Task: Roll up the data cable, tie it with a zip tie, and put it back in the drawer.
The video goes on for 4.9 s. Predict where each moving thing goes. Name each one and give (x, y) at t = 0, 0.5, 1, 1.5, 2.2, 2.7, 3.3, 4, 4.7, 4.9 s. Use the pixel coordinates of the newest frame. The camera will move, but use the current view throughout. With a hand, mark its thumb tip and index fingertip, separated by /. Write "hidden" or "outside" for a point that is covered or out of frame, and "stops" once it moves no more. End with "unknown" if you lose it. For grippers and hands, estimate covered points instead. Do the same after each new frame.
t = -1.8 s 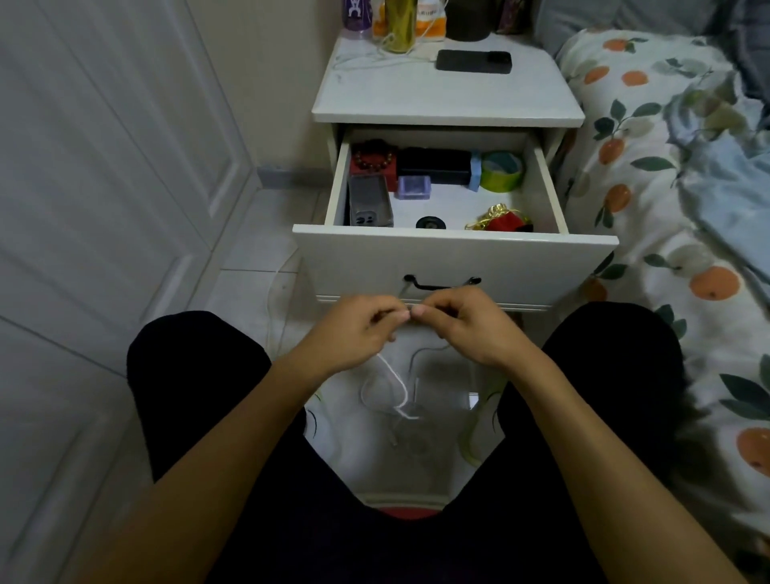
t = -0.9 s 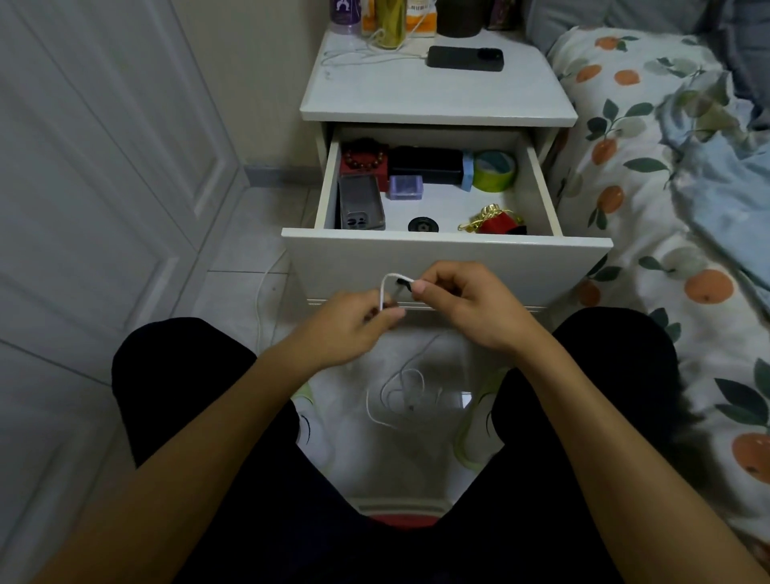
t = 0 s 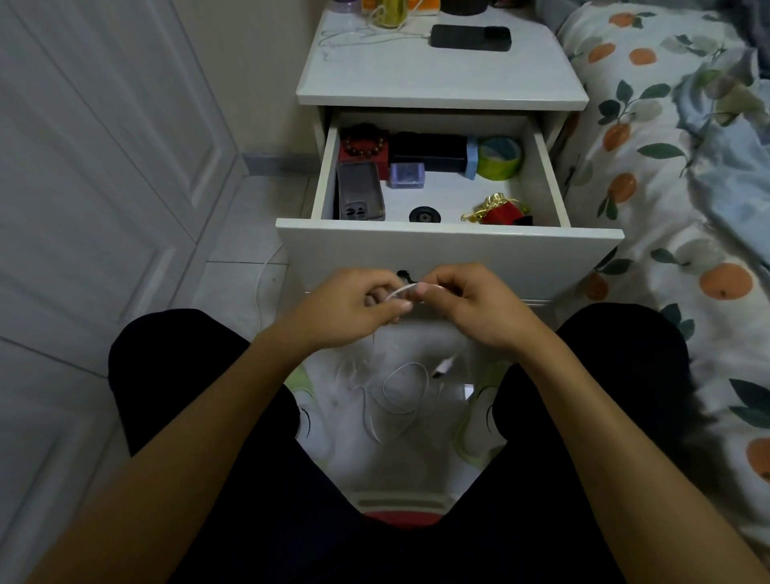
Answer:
white data cable: (379, 331) (382, 299) (434, 238) (392, 239) (386, 245) (369, 238) (370, 227) (424, 191) (446, 222) (446, 218)
small black cable tie: hidden hidden hidden hidden hidden (452, 204) (450, 197) (445, 185) stops
left hand: (408, 303)/(412, 303) (406, 247)/(403, 258) (418, 176)/(424, 186) (436, 152)/(439, 168) (425, 187)/(439, 186) (393, 173)/(408, 176) (414, 155)/(424, 161) (400, 129)/(409, 133) (410, 162)/(418, 163) (415, 166)/(418, 170)
right hand: (416, 285)/(415, 304) (437, 222)/(428, 241) (466, 185)/(456, 195) (487, 195)/(479, 195) (495, 202)/(491, 200) (456, 201)/(462, 205) (443, 172)/(429, 171) (419, 206)/(410, 199) (477, 171)/(476, 169) (465, 191)/(457, 164)

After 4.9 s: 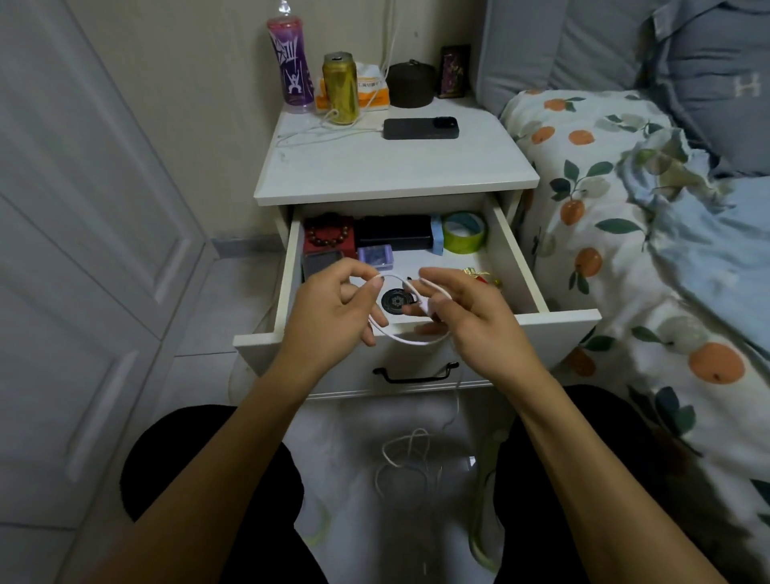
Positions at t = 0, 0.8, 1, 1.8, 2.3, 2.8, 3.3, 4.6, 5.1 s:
white data cable: (415, 325) (408, 350) (408, 344) (404, 342) (400, 359) (405, 348) (402, 350) (403, 386) (392, 421)
left hand: (375, 276)/(380, 278) (394, 298)/(394, 336) (390, 300)/(396, 325) (383, 300)/(385, 317) (397, 312)/(405, 338) (406, 288)/(405, 321) (410, 291)/(406, 312) (375, 337)/(374, 363) (401, 370)/(404, 403)
right hand: (432, 295)/(420, 268) (423, 301)/(412, 300) (433, 292)/(412, 293) (435, 290)/(421, 297) (418, 299)/(424, 334) (425, 296)/(422, 305) (425, 289)/(419, 304) (451, 349)/(496, 310) (418, 387)/(390, 352)

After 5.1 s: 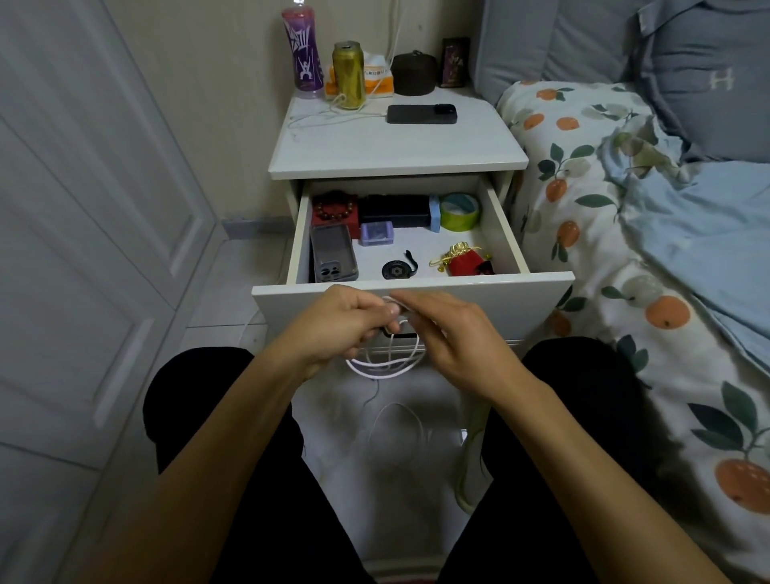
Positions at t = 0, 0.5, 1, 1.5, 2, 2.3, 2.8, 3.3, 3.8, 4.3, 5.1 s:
white data cable: (389, 347) (407, 341) (409, 316) (416, 316) (418, 313) (400, 265) (363, 279) (383, 338) (375, 324) (380, 310) (369, 305)
left hand: (397, 307)/(399, 331) (408, 314)/(405, 290) (394, 277)/(396, 293) (419, 273)/(420, 299) (420, 261)/(415, 288) (374, 220)/(373, 246) (348, 231)/(347, 262) (373, 306)/(378, 319) (369, 302)/(368, 308) (381, 292)/(382, 293) (355, 263)/(355, 283)
right hand: (411, 320)/(388, 290) (416, 312)/(407, 318) (425, 275)/(417, 274) (430, 264)/(423, 272) (425, 254)/(421, 265) (437, 246)/(401, 273) (422, 309)/(418, 322) (418, 338)/(407, 337) (418, 318)/(409, 321) (420, 304)/(418, 308) (435, 364)/(443, 350)

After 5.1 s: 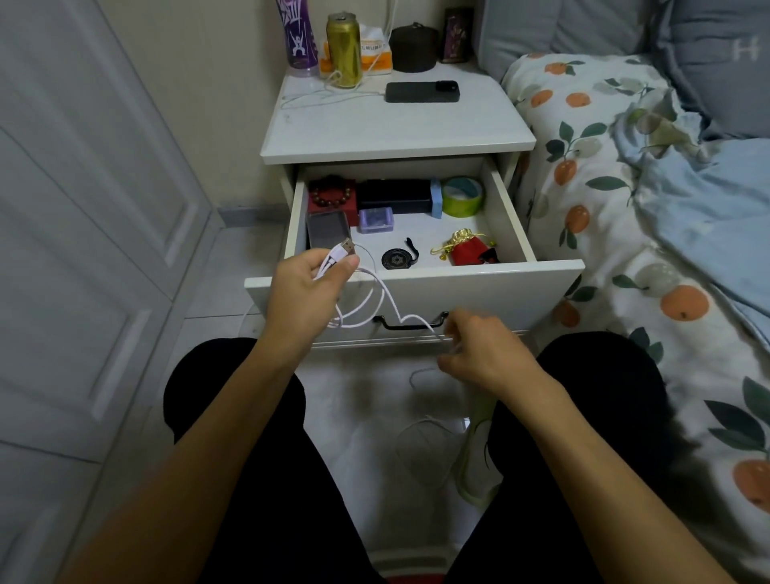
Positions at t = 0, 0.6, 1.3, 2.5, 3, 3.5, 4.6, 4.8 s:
white data cable: (367, 297) (370, 318) (359, 297) (374, 336) (381, 341) (380, 338) (403, 328) (371, 305)
left hand: (350, 253)/(351, 275) (358, 285)/(362, 302) (325, 258)/(344, 271) (363, 314)/(374, 310) (379, 312)/(373, 336) (366, 299)/(351, 332) (379, 279)/(380, 310) (330, 258)/(342, 289)
right hand: (436, 358)/(445, 343) (432, 280)/(426, 301) (384, 325)/(366, 375) (393, 318)/(376, 313) (399, 314)/(379, 306) (397, 304)/(396, 324) (428, 276)/(407, 305) (405, 315)/(370, 362)

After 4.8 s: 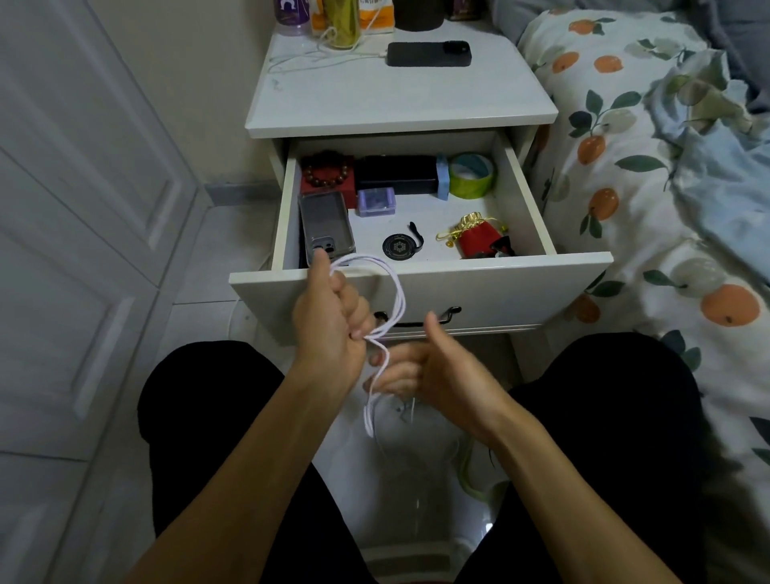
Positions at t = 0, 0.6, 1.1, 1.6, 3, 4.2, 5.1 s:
white data cable: (373, 307) (378, 338) (381, 339) (347, 333) (337, 77) (369, 251) (426, 338)
left hand: (326, 252)/(340, 290) (369, 283)/(364, 325) (371, 295)/(383, 315) (316, 279)/(326, 309) (238, 61)/(217, 88) (348, 206)/(363, 232) (405, 287)/(426, 301)
right hand: (412, 318)/(372, 369) (430, 310)/(431, 326) (439, 299)/(452, 306) (392, 349)/(385, 360) outside/(462, 71) (371, 238)/(364, 225) (433, 288)/(434, 313)

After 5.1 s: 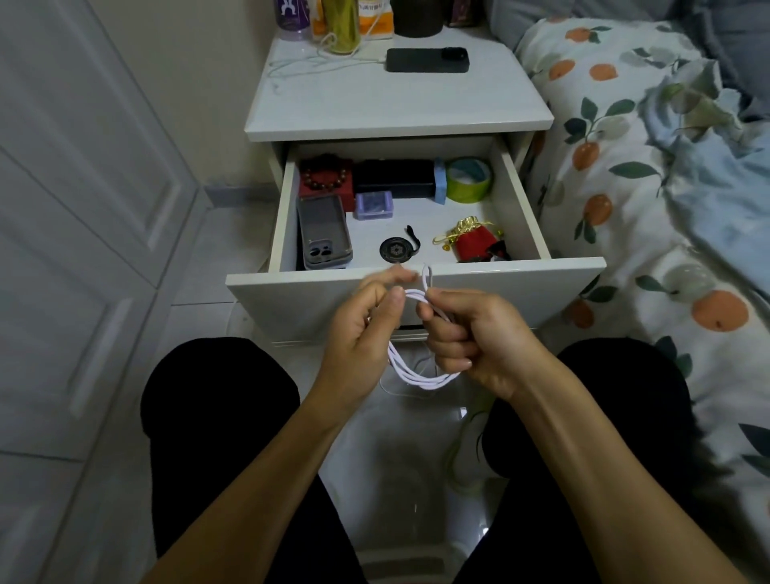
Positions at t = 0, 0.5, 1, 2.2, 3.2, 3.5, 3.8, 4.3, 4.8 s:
white data cable: (419, 341) (430, 347) (408, 334) (391, 370) (413, 352) (417, 357) (411, 360) stops
left hand: (399, 290)/(420, 304) (407, 297)/(403, 330) (396, 289)/(403, 316) (399, 321)/(395, 349) (394, 308)/(392, 314) (387, 310)/(408, 328) (386, 310)/(367, 357) (385, 306)/(389, 345) (395, 302)/(401, 348)
right hand: (427, 291)/(427, 316) (435, 294)/(432, 326) (429, 281)/(421, 314) (420, 316)/(414, 303) (428, 314)/(422, 322) (437, 309)/(434, 338) (421, 300)/(424, 336) (415, 315)/(400, 350) (413, 307)/(409, 347)

